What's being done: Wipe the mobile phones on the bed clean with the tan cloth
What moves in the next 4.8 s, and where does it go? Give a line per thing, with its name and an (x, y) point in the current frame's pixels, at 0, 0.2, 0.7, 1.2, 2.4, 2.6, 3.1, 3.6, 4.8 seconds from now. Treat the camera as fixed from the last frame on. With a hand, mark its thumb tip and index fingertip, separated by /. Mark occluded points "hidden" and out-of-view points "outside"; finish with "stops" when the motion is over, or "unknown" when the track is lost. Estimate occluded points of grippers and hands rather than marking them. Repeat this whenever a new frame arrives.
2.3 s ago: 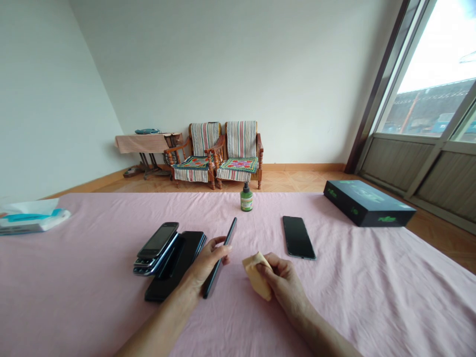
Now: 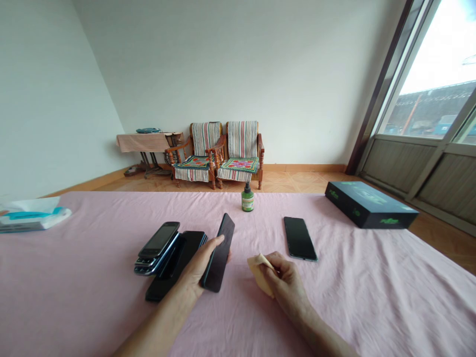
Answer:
dark blue smartphone: (219, 253) (220, 254) (237, 248) (237, 260) (243, 279) (240, 282) (241, 280) stops
tan cloth: (260, 274) (259, 274) (268, 263) (268, 264) (245, 243) (244, 268) (243, 254) (240, 249) (250, 262)
left hand: (224, 237)/(226, 244) (225, 243)/(227, 247) (235, 267)/(235, 234) (237, 271)/(238, 241) (232, 327)/(237, 288) (232, 326)/(237, 290) (232, 325)/(236, 288) (231, 325)/(237, 288) (230, 319)/(238, 284)
right hand: (259, 261)/(259, 276) (258, 261)/(259, 277) (271, 254)/(266, 261) (270, 253)/(265, 261) (253, 251)/(242, 253) (255, 277)/(240, 283) (252, 265)/(239, 266) (249, 257)/(233, 253) (262, 273)/(243, 272)

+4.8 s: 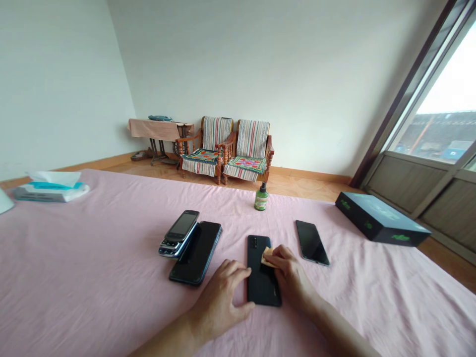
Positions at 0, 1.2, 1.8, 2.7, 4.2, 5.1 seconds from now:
dark blue smartphone: (262, 271) (261, 268) (260, 269) (267, 265) stops
tan cloth: (268, 257) (272, 265) (274, 267) (275, 266) stops
left hand: (249, 307)/(257, 275) (254, 305)/(257, 275) (250, 281)/(245, 253) (263, 261)/(258, 251) (265, 263)/(261, 240) (270, 279)/(263, 239)
right hand: (279, 269)/(261, 265) (271, 266)/(262, 266) (271, 263)/(265, 263) (276, 268)/(267, 264) stops

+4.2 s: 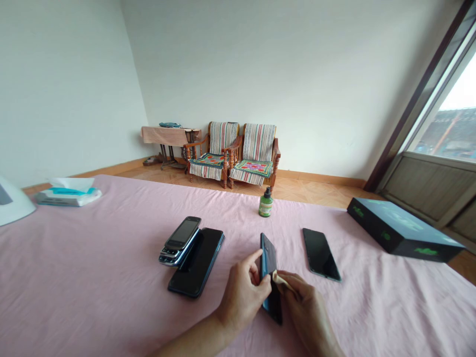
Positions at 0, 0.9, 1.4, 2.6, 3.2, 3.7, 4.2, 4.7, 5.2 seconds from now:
tan cloth: (279, 279) (280, 278) (281, 280) (275, 245) (275, 244) (274, 252) (278, 243) (278, 239) (281, 242)
left hand: (268, 276)/(264, 250) (273, 295)/(266, 249) (273, 299)/(267, 250) (268, 305)/(266, 255) (268, 308)/(269, 257) (268, 309)/(271, 258) stops
right hand: (282, 287)/(269, 276) (282, 284)/(270, 277) (283, 286)/(271, 280) (276, 244)/(268, 245) (277, 247)/(268, 248) (275, 250)/(269, 254) (276, 243)/(273, 253) (276, 239)/(273, 249) (284, 243)/(286, 256)

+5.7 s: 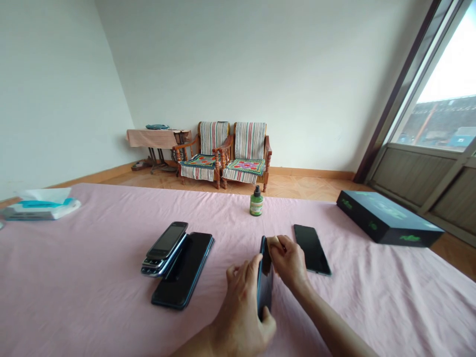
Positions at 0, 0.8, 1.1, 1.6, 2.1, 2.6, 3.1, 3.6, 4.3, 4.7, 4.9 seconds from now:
tan cloth: (273, 243) (275, 247) (272, 244) (270, 249) (270, 259) (272, 256) (274, 250) (274, 254) (274, 255) (276, 265) (279, 264)
left hand: (260, 316)/(263, 259) (260, 317)/(266, 260) (261, 317)/(266, 261) (260, 317)/(267, 262) (257, 316)/(264, 261) (256, 315)/(261, 259) (257, 317)/(260, 260) (258, 319)/(260, 260) (253, 308)/(246, 260) (261, 328)/(256, 266) (257, 321)/(257, 264)
right hand: (275, 246)/(276, 255) (276, 246)/(279, 255) (272, 244)/(268, 250) (271, 251)/(264, 253) (273, 266)/(266, 267) (275, 259)/(267, 262) (273, 249)/(268, 258) (273, 254)/(271, 264) (272, 252)/(275, 268) (278, 258)/(280, 268) (281, 255)/(277, 259)

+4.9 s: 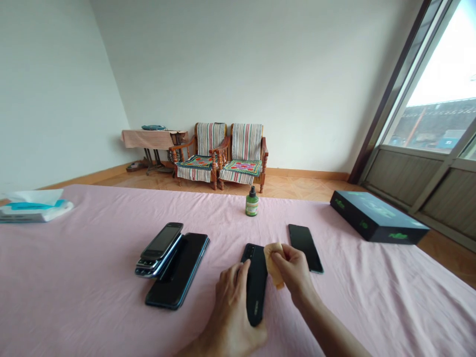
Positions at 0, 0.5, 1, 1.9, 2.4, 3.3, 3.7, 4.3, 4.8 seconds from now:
dark blue smartphone: (255, 283) (250, 278) (247, 269) (249, 273) (248, 273) (242, 267) (236, 265) (238, 268) (241, 266)
tan cloth: (273, 263) (266, 267) (264, 268) (266, 272) stops
left hand: (251, 319)/(251, 263) (251, 296)/(245, 258) (248, 307)/(237, 250) (237, 310)/(261, 275) (235, 302)/(255, 278) (236, 286)/(242, 260) (229, 273)/(234, 245) (236, 283)/(230, 246) (240, 289)/(233, 246)
right hand: (274, 254)/(271, 258) (266, 258)/(264, 263) (265, 256)/(261, 256) (264, 260)/(261, 260) (263, 260)/(259, 263) stops

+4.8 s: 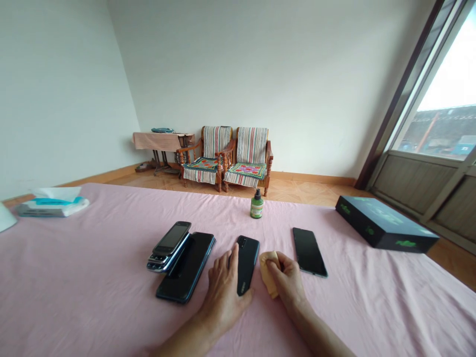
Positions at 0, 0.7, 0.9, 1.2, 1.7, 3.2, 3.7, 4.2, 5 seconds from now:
tan cloth: (269, 273) (268, 272) (268, 273) (268, 273) (268, 273) (267, 272) (267, 273) (267, 273) (275, 260)
left hand: (245, 288)/(238, 246) (240, 285)/(240, 245) (243, 282)/(239, 243) (247, 280)/(239, 240) (250, 275)/(241, 238) (249, 271)/(239, 232) (244, 269)/(237, 230) (243, 270)/(238, 232) (247, 273)/(239, 235)
right hand: (267, 261)/(266, 265) (267, 260)/(266, 267) (266, 261)/(266, 267) (267, 261)/(264, 266) (267, 260)/(264, 265) (266, 261)/(263, 264) (266, 260)/(264, 266) (266, 260)/(264, 267) (274, 251)/(273, 260)

